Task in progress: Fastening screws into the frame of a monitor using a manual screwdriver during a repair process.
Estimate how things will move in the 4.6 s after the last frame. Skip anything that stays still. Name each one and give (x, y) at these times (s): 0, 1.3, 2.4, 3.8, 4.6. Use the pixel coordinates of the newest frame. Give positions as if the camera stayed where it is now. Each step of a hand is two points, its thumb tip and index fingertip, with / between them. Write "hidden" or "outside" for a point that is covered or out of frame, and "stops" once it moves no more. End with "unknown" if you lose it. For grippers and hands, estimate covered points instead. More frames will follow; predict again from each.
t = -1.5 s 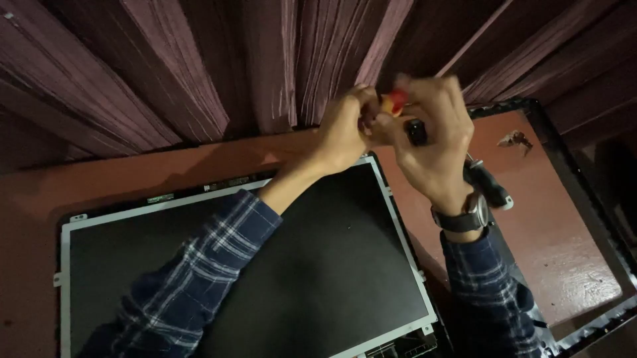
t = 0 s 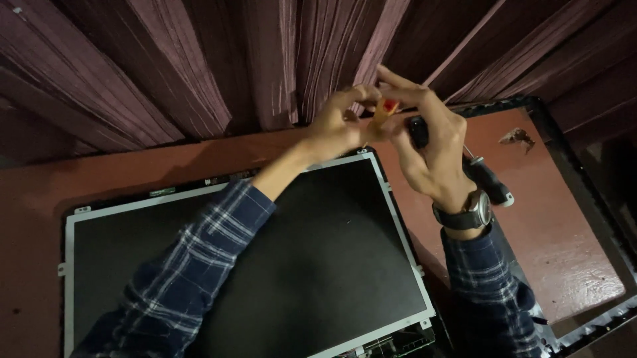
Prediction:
yellow screwdriver with red cap: (380, 119) (397, 115) (386, 122) outside outside
left hand: (396, 125)/(387, 114) (348, 149)/(364, 144) (364, 154)/(364, 149) (95, 289)/(98, 300) (59, 224)/(59, 219)
right hand: (391, 109)/(378, 94) (388, 103)/(415, 90) (392, 106)/(390, 98) outside outside

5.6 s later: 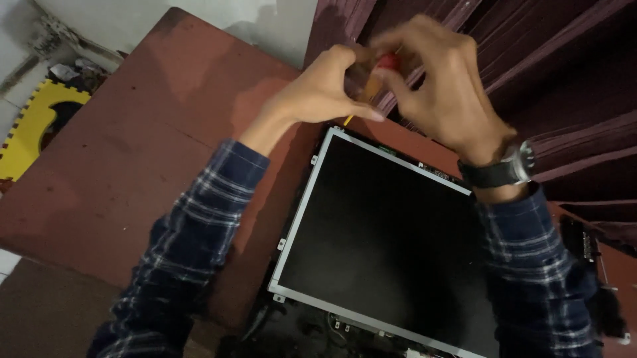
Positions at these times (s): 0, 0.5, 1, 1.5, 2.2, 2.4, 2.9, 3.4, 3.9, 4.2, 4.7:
yellow screwdriver with red cap: (371, 88) (373, 89) (377, 98) (368, 87) (372, 88) (374, 89) (375, 99) (447, 99) (631, 249) outside (621, 276)
left hand: (387, 120)/(389, 80) (376, 105)/(387, 81) (381, 117)/(386, 99) (380, 103)/(377, 101) (383, 112)/(378, 105) (381, 113)/(385, 101) (341, 128)/(346, 130) (345, 118)/(354, 113) (335, 126)/(351, 124) (338, 129)/(348, 128) (422, 239)/(451, 246)
right hand: (381, 69)/(371, 48) (388, 87)/(373, 56) (395, 81)/(368, 80) (367, 86)/(367, 47) (362, 73)/(372, 48) (396, 96)/(354, 61) (360, 100)/(360, 81) (434, 92)/(447, 84) (625, 244)/outside outside (611, 276)/outside

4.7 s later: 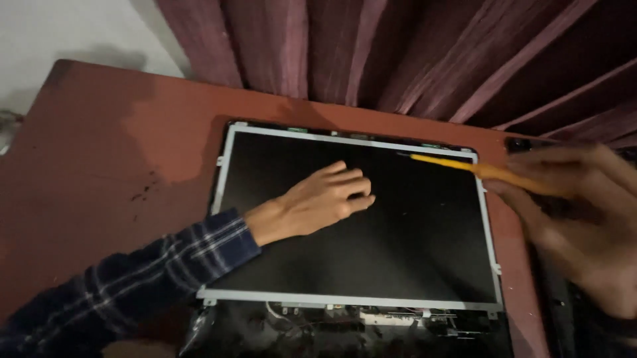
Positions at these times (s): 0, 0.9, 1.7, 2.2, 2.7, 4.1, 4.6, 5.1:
yellow screwdriver with red cap: (493, 174) (191, 120) (203, 130) (183, 138) (182, 135) (172, 124) (162, 117) (171, 121)
left hand: (347, 199)/(372, 197) (148, 224)/(71, 159) (172, 131)/(149, 99) (169, 129)/(152, 100) (167, 114)/(154, 100) (193, 127)/(189, 99) (212, 142)/(190, 131) (228, 143)/(194, 128)
right hand: (487, 178)/(515, 164) (203, 134)/(182, 119) (215, 139)/(192, 122) (192, 148)/(167, 137) (194, 141)/(170, 133) (173, 136)/(122, 115) (139, 128)/(132, 85) (163, 110)/(163, 101)

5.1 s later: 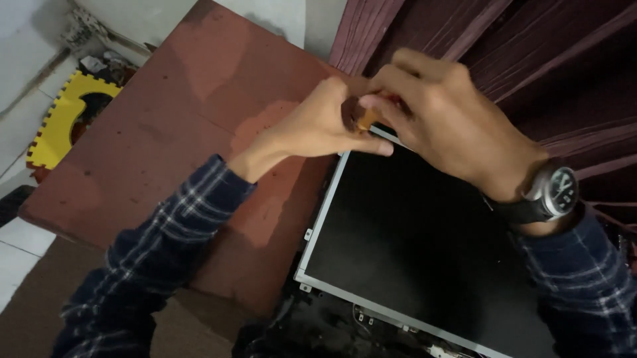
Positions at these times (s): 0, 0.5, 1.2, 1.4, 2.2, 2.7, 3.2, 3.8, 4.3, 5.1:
yellow screwdriver with red cap: (368, 118) (379, 117) (377, 117) (380, 119) (590, 158) (620, 220) (356, 232) (338, 220) (336, 224) (322, 226)
left hand: (393, 152)/(368, 127) (377, 132)/(391, 60) (380, 138)/(392, 62) (364, 148)/(365, 123) (399, 190)/(403, 198) (458, 238)/(466, 222) (314, 250)/(322, 242) (310, 239)/(313, 233) (324, 227)/(336, 178) (335, 247)/(352, 206)
right hand: (368, 106)/(369, 97) (386, 118)/(364, 101) (399, 124)/(348, 90) (378, 117)/(360, 100) (621, 178)/(587, 148) outside/(636, 202) (362, 253)/(340, 205) (350, 241)/(337, 191) (376, 229)/(321, 230) (355, 243)/(329, 253)

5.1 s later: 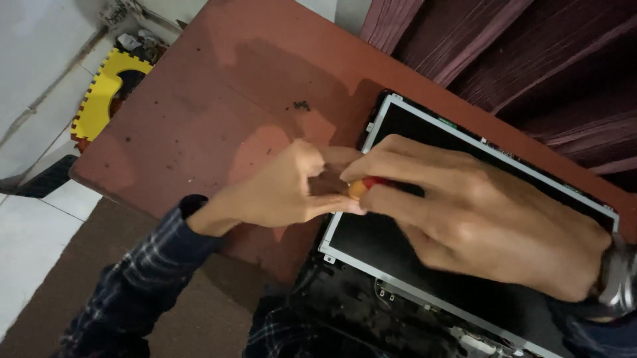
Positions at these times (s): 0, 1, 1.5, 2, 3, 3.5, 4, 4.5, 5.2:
yellow screwdriver with red cap: (354, 190) (370, 187) (368, 197) (372, 194) outside (381, 284) (364, 274) (357, 279) (357, 277)
left hand: (365, 212)/(383, 175) (375, 224)/(410, 129) (386, 229)/(399, 151) (345, 223)/(336, 216) (461, 237)/(471, 227) (344, 271)/(352, 263) (339, 271)/(348, 261) (345, 290)/(372, 230) (371, 317)/(381, 270)
right hand: (388, 205)/(363, 211) (385, 206)/(369, 203) (345, 230)/(357, 192) (405, 196)/(349, 191) outside (386, 301)/(373, 278) (372, 287)/(359, 265) (392, 337)/(343, 286) (391, 298)/(338, 291)

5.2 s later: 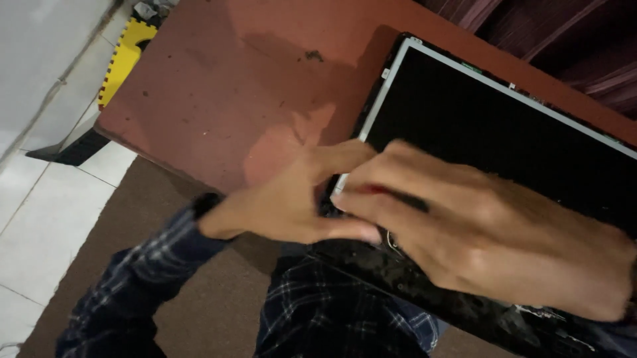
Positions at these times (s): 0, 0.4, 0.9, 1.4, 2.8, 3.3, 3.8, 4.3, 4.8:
yellow screwdriver with red cap: (363, 193) (357, 201) (368, 197) (363, 202) (375, 187) (422, 202) (587, 306) outside outside
left hand: (378, 238)/(390, 194) (380, 198)/(373, 190) (355, 218)/(375, 193) (373, 222)/(388, 197) (375, 223)/(385, 181) (344, 202)/(341, 209) (481, 183)/(477, 183) (586, 269)/(612, 254) outside
right hand: (399, 216)/(342, 205) (399, 231)/(316, 215) (423, 209)/(328, 216) (400, 261)/(333, 242) (367, 238)/(349, 190) (455, 221)/(408, 218) unknown

